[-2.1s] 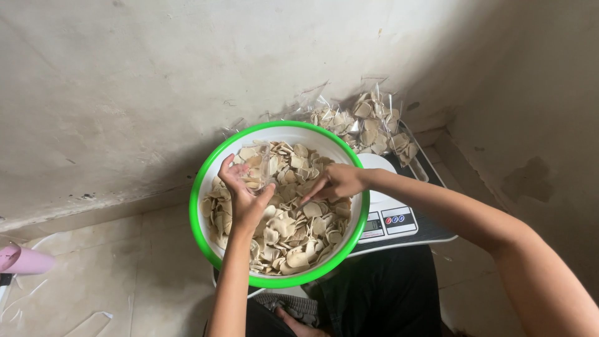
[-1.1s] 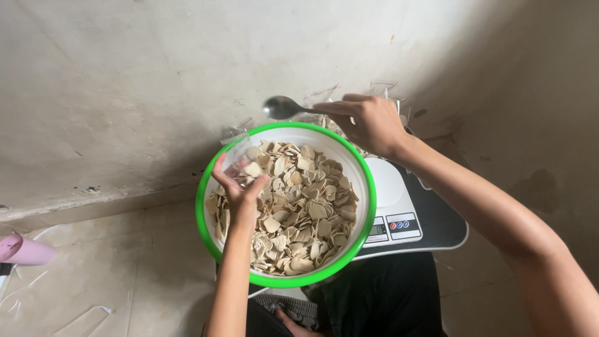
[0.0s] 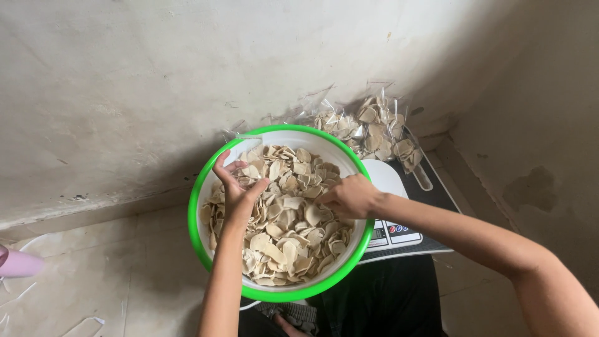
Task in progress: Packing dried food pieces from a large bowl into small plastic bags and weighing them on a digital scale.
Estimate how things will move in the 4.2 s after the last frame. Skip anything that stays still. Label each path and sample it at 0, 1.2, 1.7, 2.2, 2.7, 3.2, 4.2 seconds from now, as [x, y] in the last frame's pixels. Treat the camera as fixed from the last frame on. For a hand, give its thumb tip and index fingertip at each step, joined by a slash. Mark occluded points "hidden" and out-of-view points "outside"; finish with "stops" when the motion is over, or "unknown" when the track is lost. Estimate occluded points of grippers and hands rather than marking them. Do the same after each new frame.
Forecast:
metal spoon: [314, 202] [277, 136] [299, 179] [302, 221] [308, 195] [273, 132] [283, 199]
small clear plastic bag: [247, 164] [254, 170] [253, 170] [255, 170] [255, 172] [254, 172] [270, 177]
left hand: [266, 180]/[226, 151] [272, 182]/[235, 150] [271, 184]/[234, 151] [269, 184]/[235, 151] [273, 187]/[237, 152] [276, 186]/[239, 149] [286, 184]/[267, 154]
right hand: [329, 201]/[329, 203] [305, 132]/[291, 129] [321, 178]/[314, 180] [321, 216]/[310, 216] [331, 183]/[319, 190] [312, 123]/[296, 124] [270, 214]/[280, 180]

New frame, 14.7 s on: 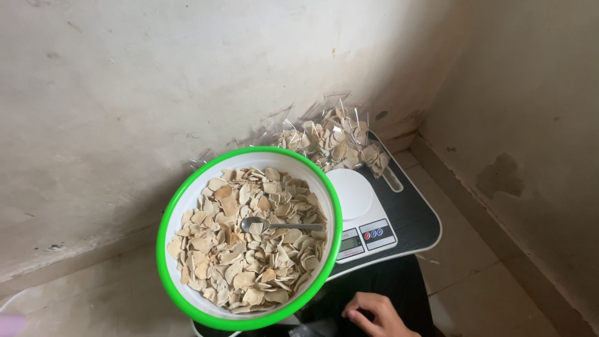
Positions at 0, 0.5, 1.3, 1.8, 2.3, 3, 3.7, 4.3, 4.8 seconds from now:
small clear plastic bag: hidden [293, 307] [261, 294] [268, 295] [282, 286] [285, 305] [286, 324] [277, 317] [243, 273]
right hand: [350, 313]/[350, 319] [307, 287]/[306, 288] [314, 268]/[283, 295] [270, 306]/[275, 287] [293, 271]/[300, 268] [289, 311]/[281, 317] outside/[265, 314] [301, 334]/[261, 312] [311, 278]/[271, 263]

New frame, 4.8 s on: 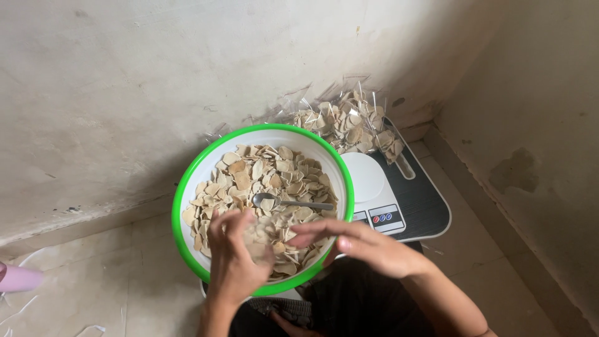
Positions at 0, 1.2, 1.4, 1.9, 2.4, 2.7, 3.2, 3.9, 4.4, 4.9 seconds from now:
metal spoon: [289, 203] [296, 226] [292, 189] [290, 190] [295, 207] [291, 223] [270, 161] [287, 161] [294, 220] [292, 219]
small clear plastic bag: [262, 240] [228, 180] [234, 182] [242, 183] [241, 181] [243, 181] [239, 184] [243, 182] stops
left hand: [266, 242]/[249, 211] [247, 191]/[204, 161] [250, 193]/[211, 163] [254, 199]/[222, 167] [253, 199]/[223, 165] [253, 198]/[223, 164] [251, 197]/[220, 164] [246, 199]/[224, 165] [250, 200]/[233, 165] [250, 198]/[229, 163]
right hand: [337, 241]/[294, 229] [317, 215]/[315, 217] [311, 181]/[312, 184] [308, 186]/[298, 188] [306, 210]/[298, 210] [305, 220]/[297, 221] [286, 159]/[285, 155] [304, 154]/[304, 158] [297, 223]/[292, 220] [302, 220]/[296, 217]

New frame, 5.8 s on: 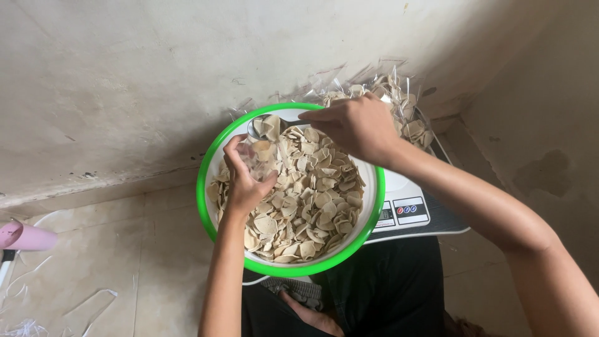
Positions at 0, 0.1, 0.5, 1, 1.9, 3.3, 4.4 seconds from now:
metal spoon: [288, 124] [283, 124] [303, 116] [292, 194] [307, 203] [247, 136] [327, 152]
left hand: [276, 174]/[245, 135] [275, 173]/[244, 136] [264, 169]/[236, 136] [265, 174]/[243, 139] [268, 174]/[241, 138] [296, 175]/[256, 139] [279, 183]/[263, 144]
right hand: [315, 123]/[305, 118] [313, 122]/[299, 114] [333, 118]/[322, 113] [310, 187]/[300, 186] [329, 198]/[320, 202] [273, 141]/[281, 140] [335, 149]/[337, 154]

